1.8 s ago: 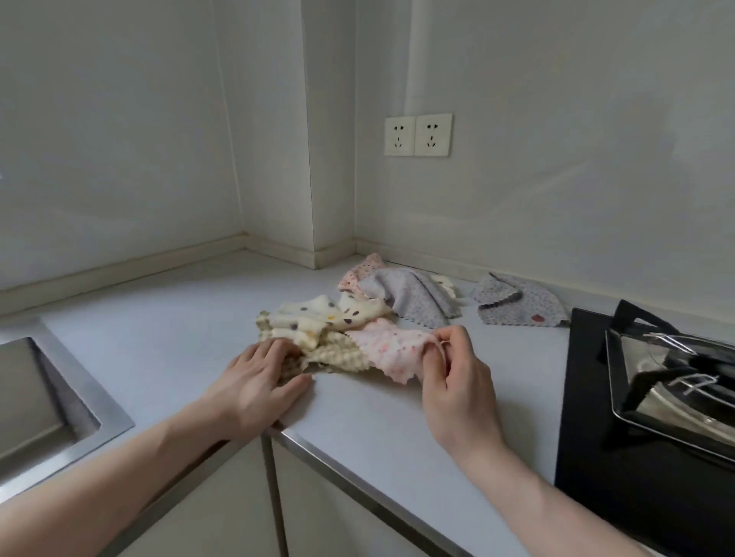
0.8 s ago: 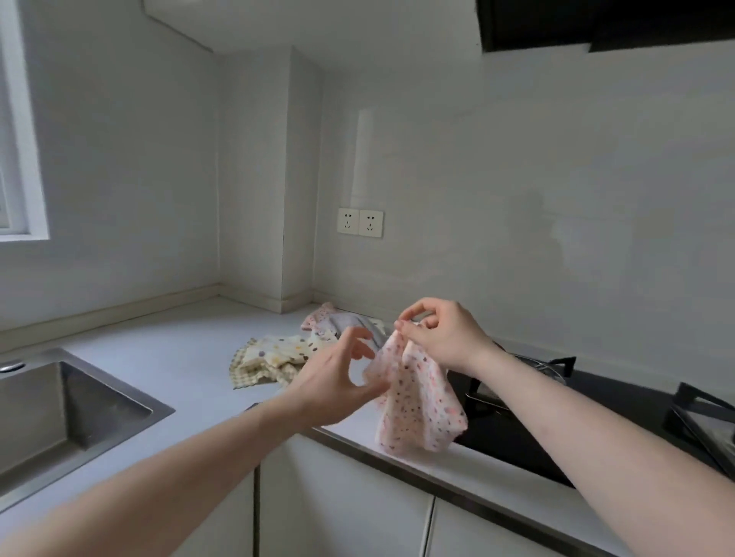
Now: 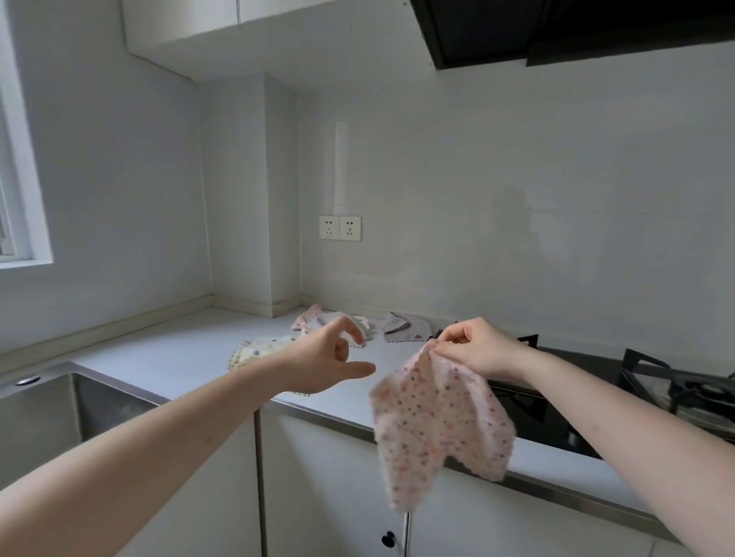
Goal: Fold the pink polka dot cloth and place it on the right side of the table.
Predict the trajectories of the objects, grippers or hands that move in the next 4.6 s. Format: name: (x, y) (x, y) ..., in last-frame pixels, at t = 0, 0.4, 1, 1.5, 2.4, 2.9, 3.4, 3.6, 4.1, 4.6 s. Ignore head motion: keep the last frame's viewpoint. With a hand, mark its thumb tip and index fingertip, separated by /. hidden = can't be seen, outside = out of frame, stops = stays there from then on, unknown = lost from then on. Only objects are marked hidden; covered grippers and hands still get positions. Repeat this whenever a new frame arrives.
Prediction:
pink polka dot cloth: (440, 419) (457, 429) (412, 418) (437, 394) (438, 409) (439, 411) (438, 412) (439, 413) (440, 407) (401, 411)
left hand: (375, 363)/(359, 343) (432, 387)/(413, 357) (385, 352)/(397, 361) (398, 331)/(407, 330) (383, 413)/(399, 408) (387, 391)/(374, 381) (385, 391)/(376, 380) (385, 391)/(377, 382) (383, 389)/(376, 384) (372, 385)/(379, 387)
right hand: (425, 339)/(436, 358) (423, 344)/(426, 354) (470, 373)/(472, 380) (483, 338)/(479, 342) (472, 423)/(475, 430) (491, 401)/(503, 391) (484, 401)/(494, 392) (483, 405)/(489, 400) (476, 383)/(480, 372) (391, 374)/(403, 375)

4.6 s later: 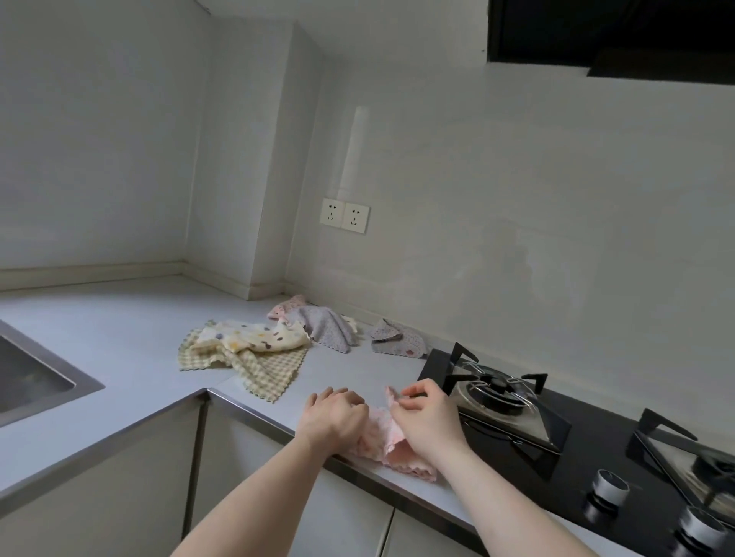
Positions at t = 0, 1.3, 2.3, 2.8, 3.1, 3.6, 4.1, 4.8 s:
pink polka dot cloth: (388, 442) (399, 438) (403, 412) (402, 414) (403, 420) (400, 408) (535, 305) outside
left hand: (357, 403)/(363, 406) (387, 409)/(384, 415) (381, 401)/(378, 408) (384, 405)/(378, 383) (378, 406)/(373, 406) (373, 397)/(370, 395) (507, 291)/(492, 303) outside
right hand: (386, 394)/(401, 398) (431, 416)/(431, 416) (429, 424)/(429, 430) (424, 423)/(434, 426) (420, 428)/(425, 415) (421, 422)/(419, 417) (569, 321)/(571, 312) outside

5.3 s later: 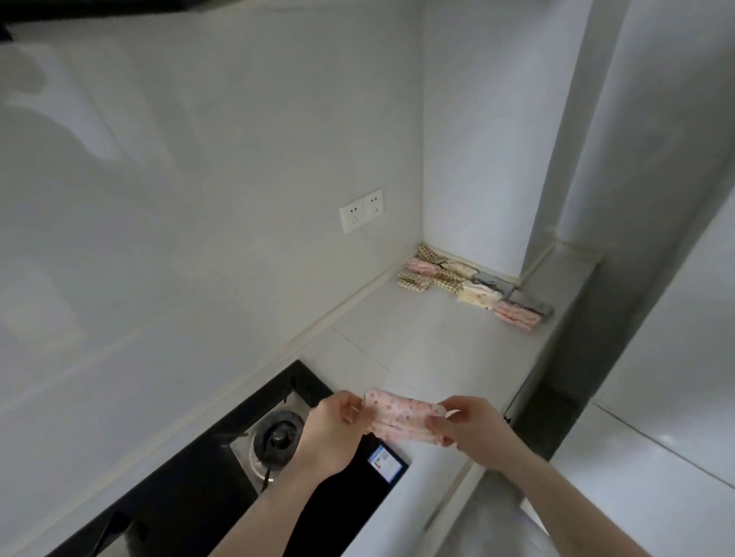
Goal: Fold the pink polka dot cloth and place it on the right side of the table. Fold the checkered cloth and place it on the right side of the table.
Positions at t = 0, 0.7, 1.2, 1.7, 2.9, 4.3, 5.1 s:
pink polka dot cloth: (403, 416) (455, 316) (454, 302) (439, 288) hidden hidden hidden
left hand: (371, 406)/(367, 414) (399, 328)/(398, 327) (403, 341)/(398, 341) (396, 341)/(392, 342) outside outside outside
right hand: (429, 419)/(432, 423) (467, 323)/(471, 331) (463, 307)/(465, 308) (449, 295)/(453, 296) (318, 507)/(294, 493) outside outside

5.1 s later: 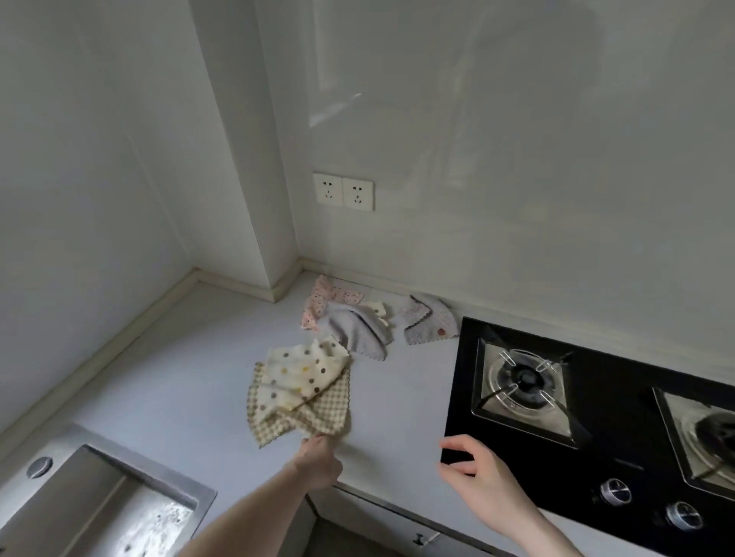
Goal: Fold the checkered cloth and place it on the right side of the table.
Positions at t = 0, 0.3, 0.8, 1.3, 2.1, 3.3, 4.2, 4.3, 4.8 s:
yellow checkered cloth: (316, 413) (314, 377) (306, 403) (298, 377) (402, 420) (460, 471) (451, 470) stops
cream polka dot cloth: (299, 377) (305, 426) (327, 461) (320, 438) stops
left hand: (333, 457)/(331, 434) (309, 369)/(310, 361) (288, 338)/(289, 341) (318, 339)/(331, 337) (420, 377)/(420, 383) (411, 487)/(417, 493) (400, 437)/(397, 432) (401, 443)/(399, 430) (403, 486)/(413, 470)
right hand: (436, 468)/(434, 447) (433, 455)/(431, 436) (387, 431)/(385, 415) (397, 428)/(398, 404) (418, 439)/(417, 400) (520, 505)/(511, 502) (493, 439)/(496, 427) (489, 451)/(503, 433) (488, 462)/(494, 466)

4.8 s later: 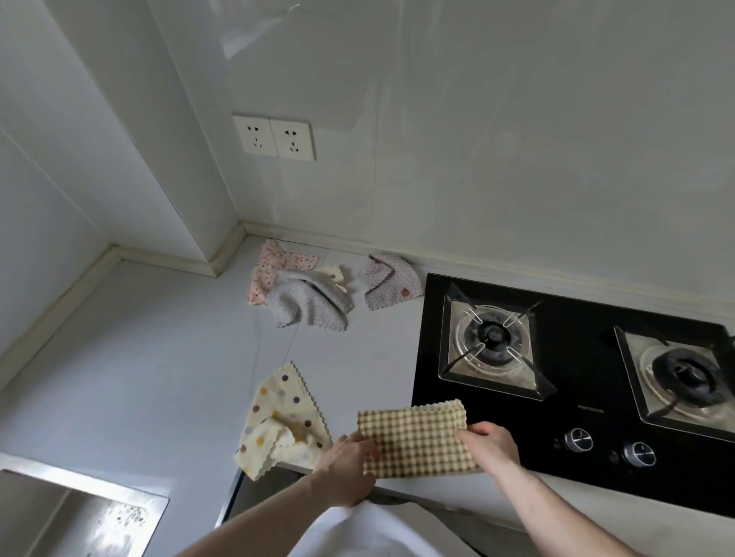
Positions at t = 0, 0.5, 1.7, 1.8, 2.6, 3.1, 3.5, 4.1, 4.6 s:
yellow checkered cloth: (416, 441) (371, 448) (380, 454) (379, 459) (368, 455) (414, 448) (685, 525) outside outside
left hand: (369, 468)/(380, 448) (359, 465)/(368, 445) (371, 434)/(382, 428) (375, 438)/(382, 434) (356, 451)/(364, 446) (391, 433)/(409, 420) (559, 450)/(588, 449) outside outside
right hand: (455, 432)/(462, 433) (390, 435)/(401, 441) (419, 450)/(430, 425) (409, 442)/(423, 410) (403, 477)/(395, 469) (428, 465)/(443, 418) (577, 482)/(578, 467) outside outside

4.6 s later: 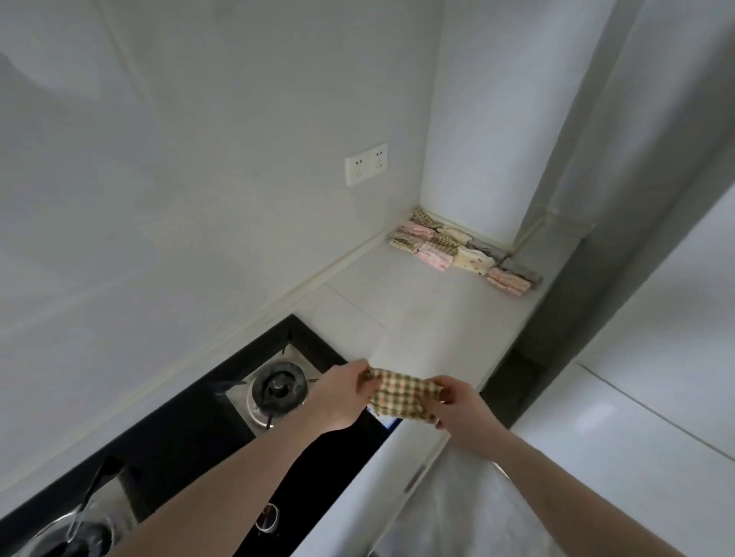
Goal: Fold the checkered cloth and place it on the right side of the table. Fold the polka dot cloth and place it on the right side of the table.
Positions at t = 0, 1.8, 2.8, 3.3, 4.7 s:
yellow checkered cloth: (403, 395) (481, 243) (491, 260) hidden hidden
left hand: (379, 375)/(364, 387) (402, 326)/(398, 324) (382, 436)/(375, 428) outside outside
right hand: (424, 397)/(420, 391) (473, 275)/(478, 277) (415, 379)/(402, 371) outside outside

